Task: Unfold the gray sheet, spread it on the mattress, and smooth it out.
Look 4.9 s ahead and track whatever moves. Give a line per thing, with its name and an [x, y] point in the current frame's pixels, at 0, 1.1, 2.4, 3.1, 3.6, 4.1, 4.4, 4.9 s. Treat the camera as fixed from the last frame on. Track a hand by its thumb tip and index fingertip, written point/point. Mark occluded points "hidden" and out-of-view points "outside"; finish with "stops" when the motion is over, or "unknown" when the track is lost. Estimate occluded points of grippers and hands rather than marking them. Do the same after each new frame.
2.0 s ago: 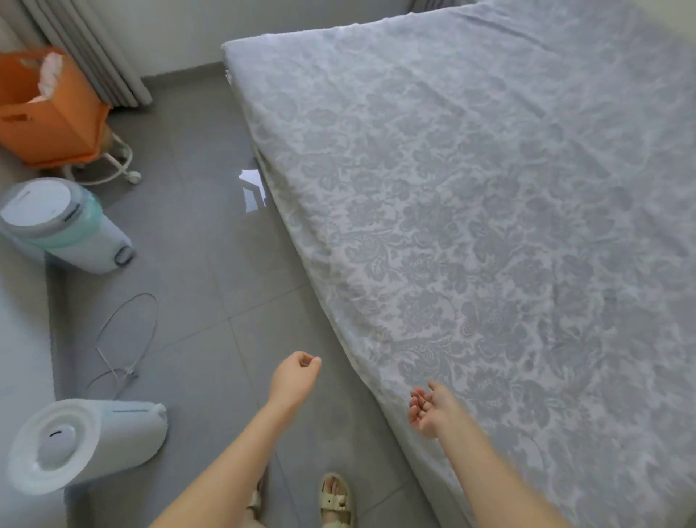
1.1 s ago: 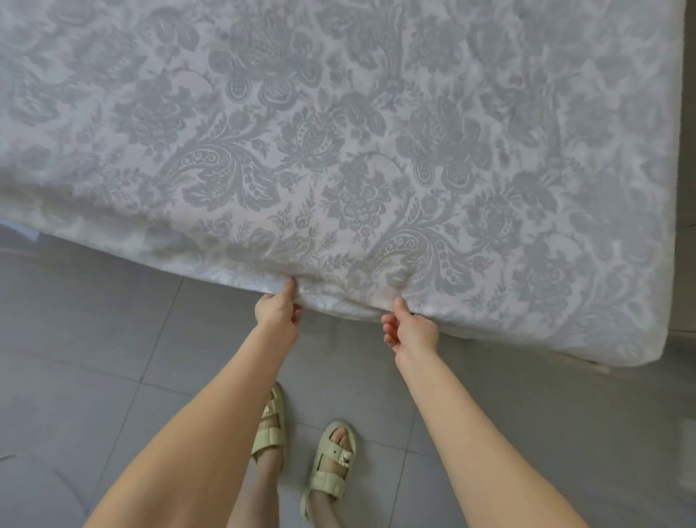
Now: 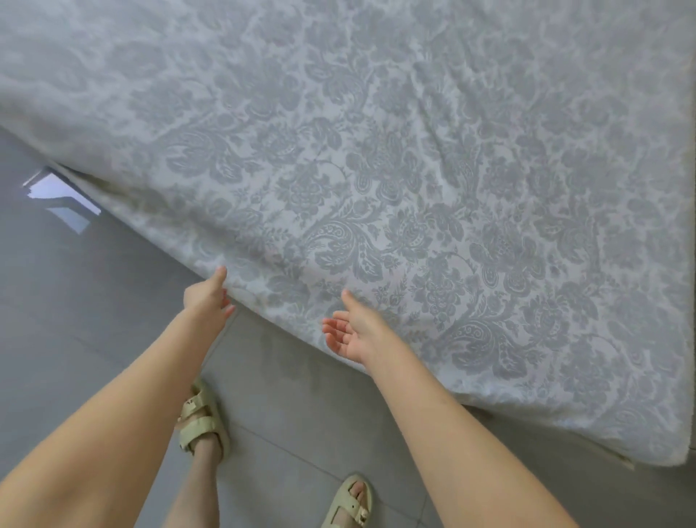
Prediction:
gray floral bed sheet: [413, 174] [279, 95] outside outside outside [192, 5] [411, 141] [411, 141]
left hand: [228, 265]/[226, 280] [158, 219]/[154, 230] outside/[22, 125] outside [17, 128]/[14, 140] [80, 147]/[82, 159] [83, 175]/[90, 179] [95, 255]/[105, 254]
right hand: [341, 288]/[330, 316] [273, 284]/[267, 283] [77, 105]/[86, 116] [22, 80]/[43, 95] [86, 109]/[70, 98] [156, 146]/[155, 142] [193, 178]/[204, 184] [185, 201]/[195, 206]

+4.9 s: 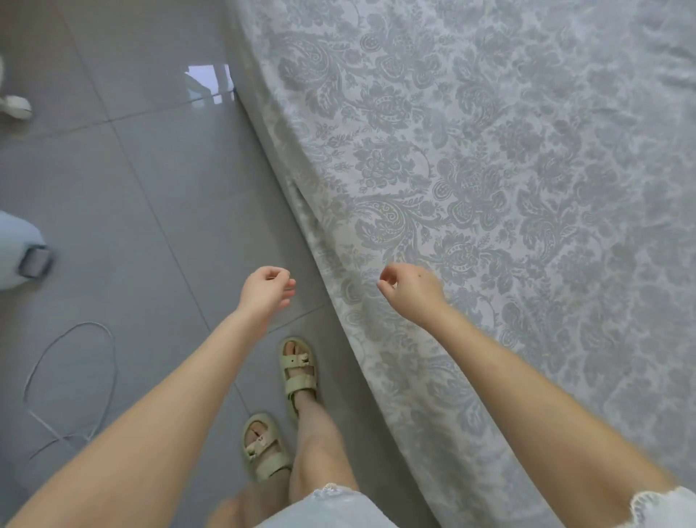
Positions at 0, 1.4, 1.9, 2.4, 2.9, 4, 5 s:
gray floral bed sheet: [511, 207] [511, 207] outside outside outside outside outside
left hand: [283, 273]/[289, 274] outside outside outside outside outside outside
right hand: [381, 275]/[381, 277] outside outside outside outside outside outside

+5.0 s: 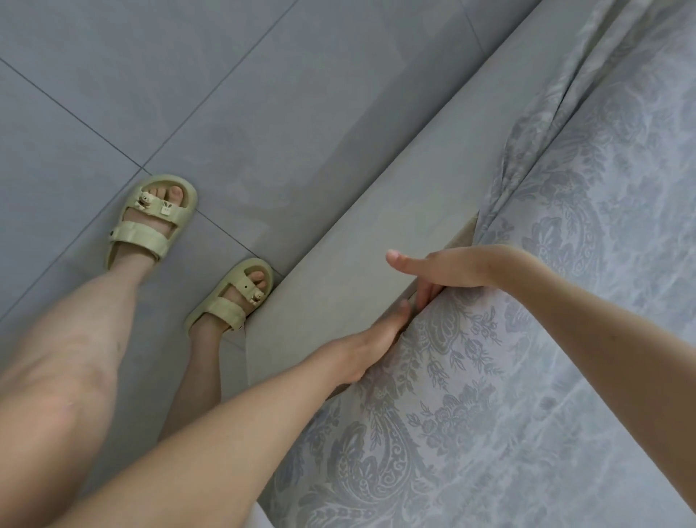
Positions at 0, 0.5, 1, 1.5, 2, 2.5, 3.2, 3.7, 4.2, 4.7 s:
gray floral bed sheet: [555, 348] [562, 351] outside outside outside outside outside outside outside outside
left hand: [408, 289]/[423, 313] [366, 317]/[395, 369] [372, 127]/[387, 181] [536, 77]/[550, 136] [537, 106]/[538, 134] [581, 81]/[591, 155] [529, 114]/[547, 169] [537, 113]/[541, 182] outside/[653, 26] outside
right hand: [381, 254]/[417, 319] [391, 224]/[437, 279] [475, 170]/[511, 205] [594, 87]/[579, 126] [563, 90]/[558, 130] [594, 37]/[592, 98] [575, 63]/[575, 109] [568, 89]/[567, 110] outside outside

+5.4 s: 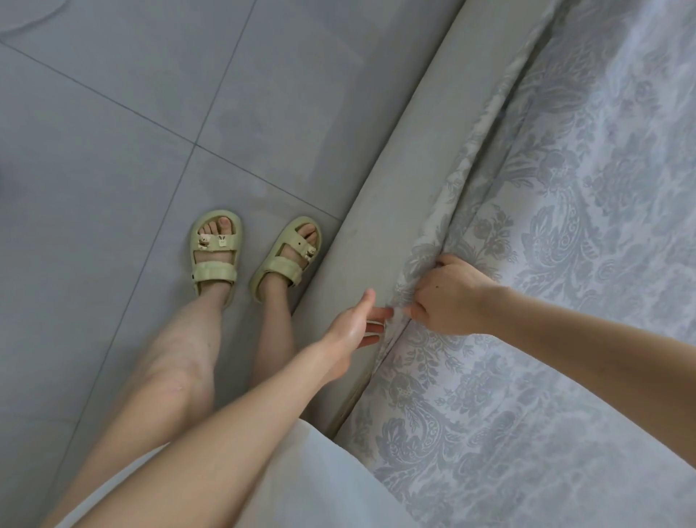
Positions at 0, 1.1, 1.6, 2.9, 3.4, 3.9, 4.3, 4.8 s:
gray floral bed sheet: [565, 283] [562, 308] [594, 296] [670, 136] [680, 132] [657, 193] [647, 200] [669, 154]
left hand: [369, 289]/[395, 313] [420, 273]/[445, 314] [405, 234]/[431, 271] [523, 67]/[530, 88] [535, 70]/[543, 112] [575, 73]/[581, 115] [520, 133]/[532, 180] outside
right hand: [399, 299]/[427, 309] [421, 250]/[449, 218] [429, 198]/[469, 213] [545, 76]/[539, 100] outside/[613, 38] outside/[604, 26] outside/[606, 29] outside

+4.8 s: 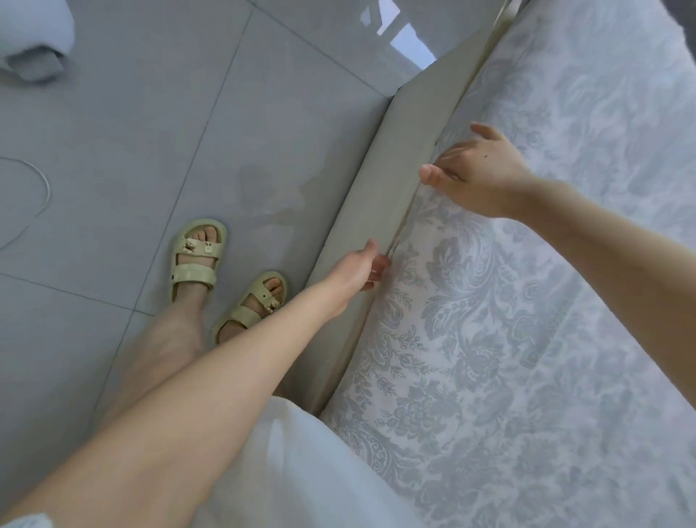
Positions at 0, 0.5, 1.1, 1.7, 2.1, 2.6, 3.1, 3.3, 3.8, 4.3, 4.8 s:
gray floral bed sheet: [533, 305] [542, 295] [541, 285] [556, 288] [583, 332] [583, 332] [583, 332] [583, 332] [554, 325] [560, 304] [585, 345]
left hand: [372, 238]/[392, 265] [418, 215]/[441, 235] [432, 105]/[447, 145] [486, 14]/[486, 83] outside outside outside outside outside outside outside
right hand: [419, 167]/[444, 191] [400, 185]/[451, 190] [476, 56]/[496, 92] [536, 43]/[555, 20] outside outside outside outside [683, 88]/[679, 88] [688, 57]/outside outside

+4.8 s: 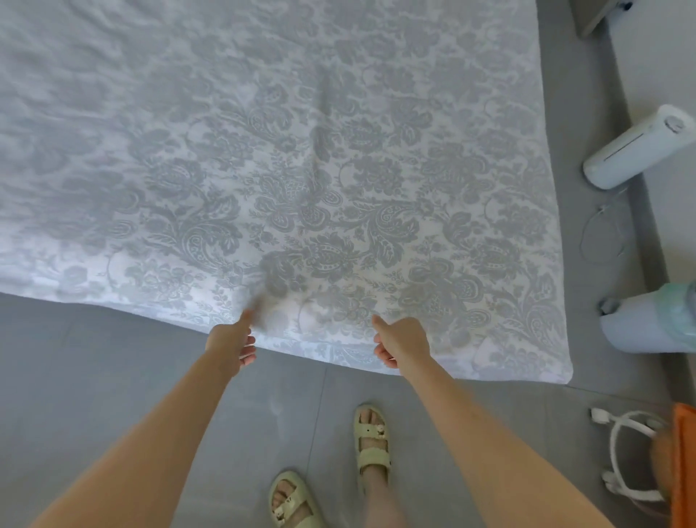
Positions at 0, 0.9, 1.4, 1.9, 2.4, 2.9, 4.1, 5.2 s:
gray floral bed sheet: [304, 163] [260, 161] [234, 142] [184, 96] [106, 96] [50, 71] outside outside
left hand: [251, 310]/[254, 332] [68, 283]/[78, 297] [26, 279]/[22, 292] outside outside outside outside outside
right hand: [375, 318]/[377, 340] [226, 325]/[214, 313] [186, 286]/[174, 292] outside/[12, 225] outside outside outside outside

